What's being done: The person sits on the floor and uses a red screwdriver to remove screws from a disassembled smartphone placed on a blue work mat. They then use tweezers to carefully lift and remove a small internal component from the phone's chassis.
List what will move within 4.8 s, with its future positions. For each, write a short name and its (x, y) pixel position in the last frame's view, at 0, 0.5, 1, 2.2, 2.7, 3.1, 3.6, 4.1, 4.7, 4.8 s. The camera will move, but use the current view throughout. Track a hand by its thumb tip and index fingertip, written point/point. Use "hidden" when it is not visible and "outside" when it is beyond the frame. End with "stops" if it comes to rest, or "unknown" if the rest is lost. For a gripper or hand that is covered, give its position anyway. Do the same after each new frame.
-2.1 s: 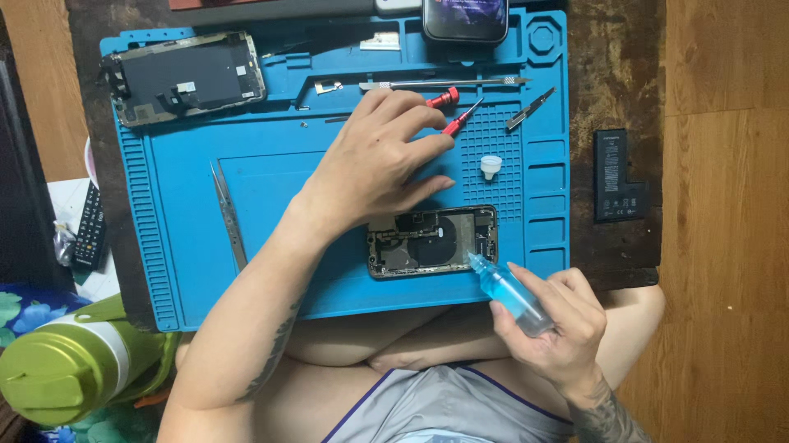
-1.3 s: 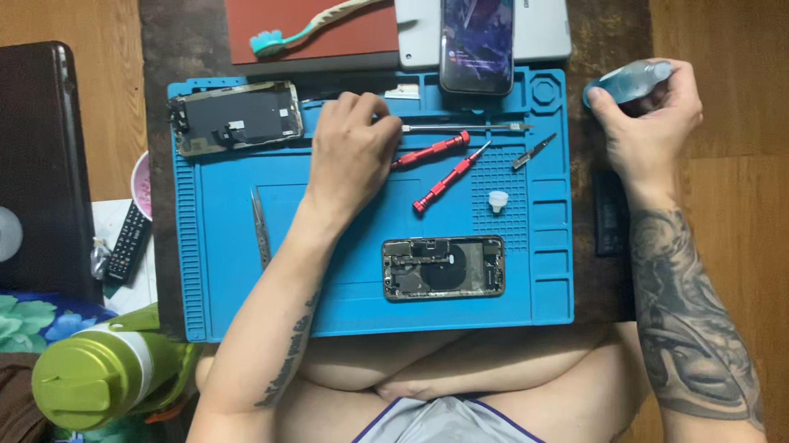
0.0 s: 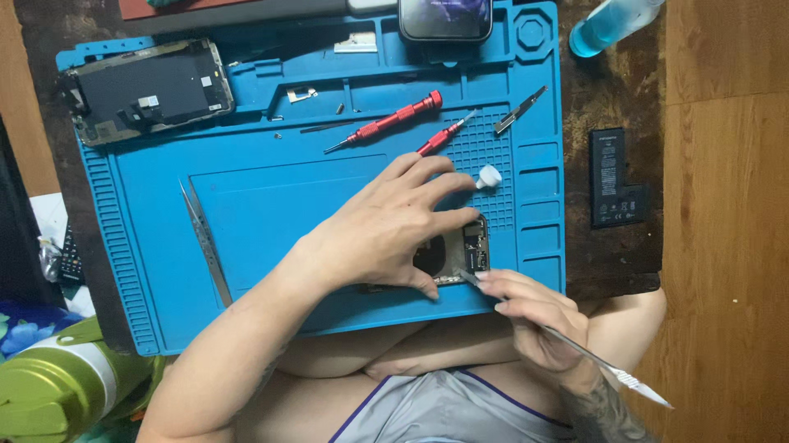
long metal pry tool: (565, 340) (540, 348) (574, 216) (569, 180) (571, 181) (573, 183) (588, 201) (581, 200) (584, 208) (580, 209)
red precision screwdriver: (439, 139) (419, 149) (433, 141) stops
left hand: (434, 311)/(475, 220) (434, 309)/(467, 217) (426, 310)/(455, 211) (420, 307)/(454, 203) stops
right hand: (514, 319)/(500, 313) (498, 332)/(491, 317) (524, 234)/(545, 217) (500, 204)/(539, 198) (489, 210)/(537, 198) (485, 214)/(532, 199) (508, 212)/(550, 211) (489, 219)/(533, 214) (481, 223)/(524, 217) (478, 224)/(521, 218)

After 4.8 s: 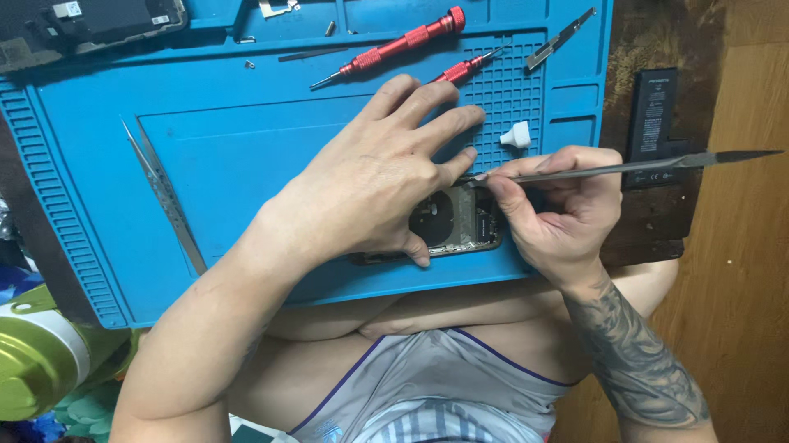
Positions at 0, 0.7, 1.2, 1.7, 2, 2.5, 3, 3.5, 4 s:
long metal pry tool: (626, 167) (614, 192) (609, 206) (603, 212) (715, 296) (454, 213) (453, 213) (461, 215) (466, 220)
right hand: (499, 183)/(553, 177) (493, 189)/(542, 186) (490, 195)/(534, 192) (490, 195)/(532, 195) (590, 239)/(616, 223) (469, 199)/(473, 199) (483, 206)/(482, 209) (469, 199)/(475, 197) (489, 207)/(483, 202)

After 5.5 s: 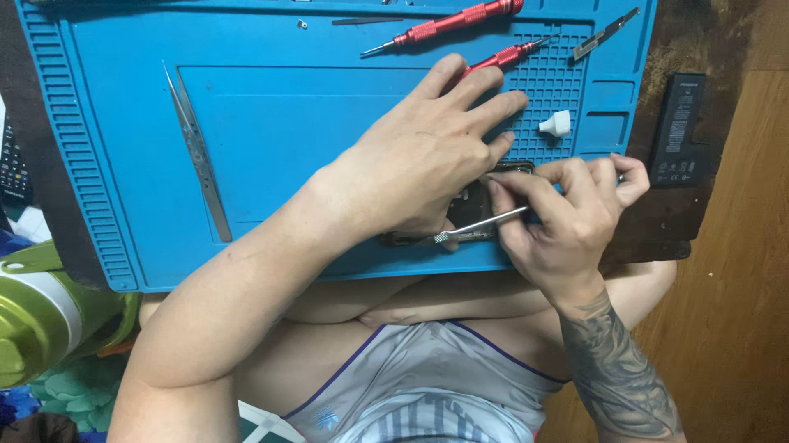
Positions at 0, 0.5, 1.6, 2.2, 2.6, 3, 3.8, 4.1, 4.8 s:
long metal pry tool: (505, 217) (500, 212) (517, 219) (534, 230) (518, 220) (513, 221) (512, 281) (522, 303) (676, 335)
open smartphone chassis: (466, 204) (468, 209) (473, 211) (476, 208) (474, 213) (477, 218) (481, 209) stops
small translucent adhesive strip: hidden hidden hidden hidden hidden hidden (497, 231) (502, 250) (614, 286)
left hand: (455, 236)/(488, 146) (461, 227)/(513, 145) (461, 249)/(509, 143) (457, 267)/(505, 143) (467, 249)/(503, 146) (479, 214)/(498, 153) (464, 266)/(502, 151) (465, 265)/(501, 149) (456, 262)/(505, 148)
right hand: (497, 180)/(502, 185) (512, 182)/(508, 192) (497, 188)/(502, 188) (521, 200)/(521, 196) (497, 189)/(502, 193) (516, 191)/(511, 197) (521, 251)/(517, 255) (529, 272)/(522, 275) (648, 299)/(633, 301)

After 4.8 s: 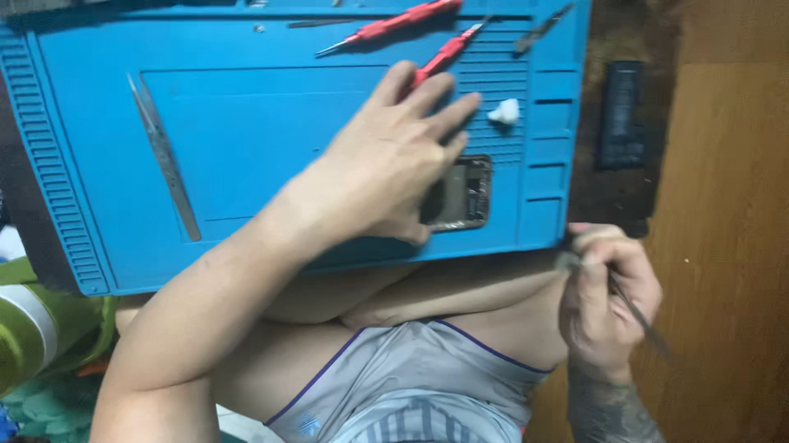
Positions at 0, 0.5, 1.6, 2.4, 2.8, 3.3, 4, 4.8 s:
long metal pry tool: (626, 302) (621, 383) (751, 435) (669, 392) (556, 335) (537, 296) (600, 298) (599, 305)
open smartphone chassis: (438, 197) (414, 205) stops
small translucent adhesive strip: (568, 261) (535, 326) hidden hidden hidden hidden hidden (311, 104)
left hand: (424, 252)/(461, 139) (557, 381)/(574, 367) (593, 144)/(582, 140) (313, 121)/(321, 117) (337, 125)/(318, 129) (312, 112)/(294, 145) (407, 306)/(394, 226) (445, 250)/(462, 229)
right hand: (598, 269)/(588, 275) (555, 346)/(545, 344) (679, 433)/(634, 404) (622, 350)/(573, 352) (555, 308)/(500, 315) (540, 281)/(483, 288) (591, 281)/(540, 281) (579, 289)/(528, 290)

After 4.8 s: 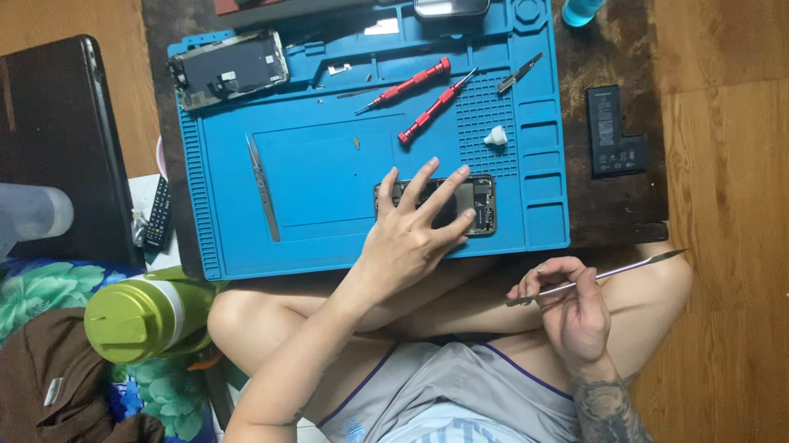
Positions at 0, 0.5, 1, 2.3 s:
long metal pry tool: (597, 277) (604, 213) (419, 138) (404, 145)
left hand: (462, 243)/(472, 221) (332, 190)/(326, 216) (291, 133)/(308, 167) (511, 382)/(532, 324)
right hand: (592, 275)/(544, 279) (609, 229)/(569, 225) (445, 146)/(423, 138) (538, 240)/(573, 171)

